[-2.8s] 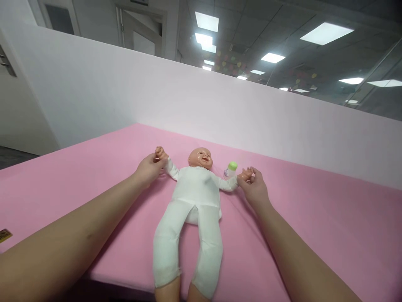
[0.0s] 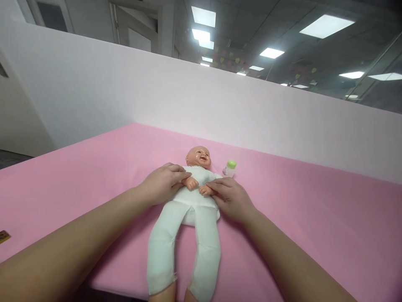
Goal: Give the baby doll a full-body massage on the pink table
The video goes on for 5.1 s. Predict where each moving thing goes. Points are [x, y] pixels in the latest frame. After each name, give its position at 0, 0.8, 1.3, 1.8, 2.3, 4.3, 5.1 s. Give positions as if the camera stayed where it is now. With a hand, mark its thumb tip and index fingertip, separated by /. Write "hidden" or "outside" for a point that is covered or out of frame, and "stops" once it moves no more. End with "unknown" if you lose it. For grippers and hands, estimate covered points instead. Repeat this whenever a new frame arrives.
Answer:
left hand: [184, 181]/[192, 178] [156, 158]/[152, 155] [154, 160]/[146, 154] [155, 160]/[147, 153] [154, 162]/[148, 155] [158, 283]/[154, 244] [186, 196]/[182, 175]
right hand: [214, 192]/[205, 186] [240, 179]/[249, 171] [239, 181]/[245, 174] [237, 180]/[245, 172] [236, 179]/[243, 173] [221, 180]/[221, 169] [209, 194]/[201, 186]

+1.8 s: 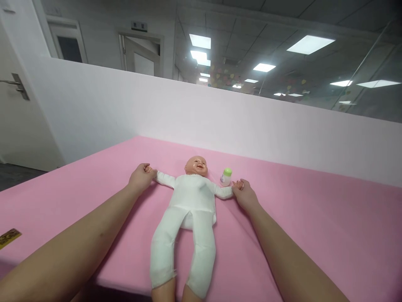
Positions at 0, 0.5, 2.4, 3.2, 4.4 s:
left hand: [157, 170]/[150, 164] [156, 172]/[150, 166] [159, 279]/[157, 242] [184, 201]/[181, 183] unknown
right hand: [234, 187]/[242, 180] [233, 186]/[240, 181] [217, 187]/[218, 177] [206, 200]/[199, 193] [230, 184]/[238, 173]

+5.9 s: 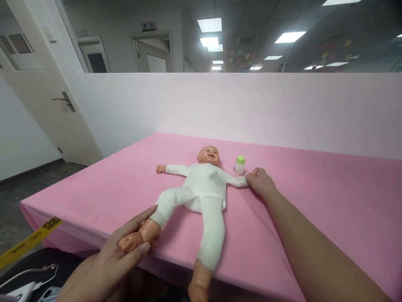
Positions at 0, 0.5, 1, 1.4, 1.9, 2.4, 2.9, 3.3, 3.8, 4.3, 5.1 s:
left hand: [148, 238]/[151, 209] [161, 218]/[162, 198] [198, 186]/[197, 175] [198, 186]/[195, 176] [164, 239]/[162, 215] [167, 226]/[165, 205] [197, 188]/[193, 173] [197, 191]/[192, 174] [160, 253]/[160, 222] [162, 251]/[164, 220] [199, 190]/[197, 175]
right hand: [249, 177]/[255, 172] [243, 173]/[251, 161] [215, 183]/[209, 180] [220, 183]/[215, 177] [251, 176]/[257, 171] [239, 172]/[246, 158] [216, 185]/[208, 183] [218, 183]/[212, 180] [247, 169]/[253, 162] [250, 175]/[256, 173] [216, 188]/[212, 186]

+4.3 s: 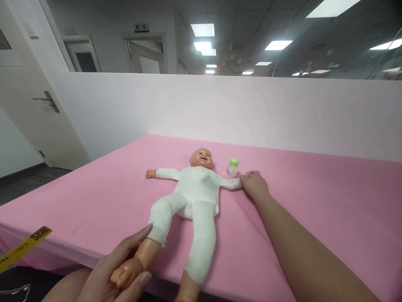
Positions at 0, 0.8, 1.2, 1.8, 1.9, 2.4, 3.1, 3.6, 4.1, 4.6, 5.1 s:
left hand: [147, 267]/[150, 231] [190, 196]/[188, 179] [176, 218]/[173, 195] [145, 261]/[144, 242] [145, 259]/[144, 238] [166, 213]/[165, 199] [187, 193]/[186, 186] [154, 243]/[154, 217] [151, 248]/[154, 216] [176, 200]/[175, 185] [184, 196]/[182, 185]
right hand: [243, 177]/[249, 175] [209, 192]/[205, 190] [228, 174]/[231, 164] [244, 181]/[247, 176] [245, 180]/[248, 176] [215, 185]/[209, 176] [214, 184]/[210, 174] [240, 173]/[246, 167] [238, 175]/[244, 168] [210, 188]/[204, 187] [214, 187]/[208, 182]

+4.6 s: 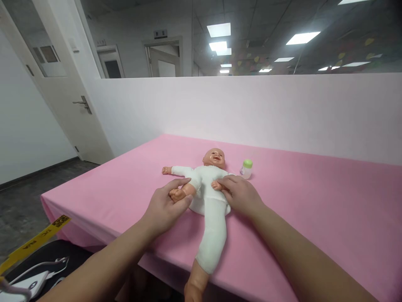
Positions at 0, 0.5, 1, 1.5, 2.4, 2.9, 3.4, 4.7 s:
baby doll in white onesie: [209, 194] [209, 194] [207, 194] [208, 194] [209, 193] [208, 193] [209, 193] [216, 199]
left hand: [190, 195]/[189, 182] [198, 193]/[195, 182] [159, 248]/[159, 228] [174, 222]/[174, 204] [189, 208]/[187, 191] [161, 266]/[176, 233] [159, 245]/[169, 226] [175, 176]/[174, 172]
right hand: [223, 188]/[216, 186] [227, 187]/[221, 181] [259, 177]/[271, 169] [249, 177]/[255, 167] [227, 182]/[227, 177] [260, 179]/[269, 176] [263, 181]/[271, 179] [265, 200]/[275, 192]

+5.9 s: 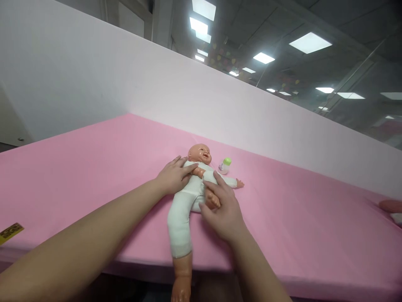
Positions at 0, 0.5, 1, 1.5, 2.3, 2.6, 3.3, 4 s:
left hand: [189, 175]/[197, 165] [184, 162]/[182, 156] [171, 153]/[171, 157] [182, 158]/[180, 156] [191, 170]/[192, 161] [175, 154]/[175, 157] [184, 162]/[183, 162] [189, 173]/[194, 164]
right hand: [203, 204]/[204, 183] [208, 210]/[208, 192] [220, 278]/[213, 257] [219, 267]/[217, 245] [208, 221]/[207, 206] [219, 256]/[221, 241] [223, 259]/[225, 245] [207, 210]/[212, 197]

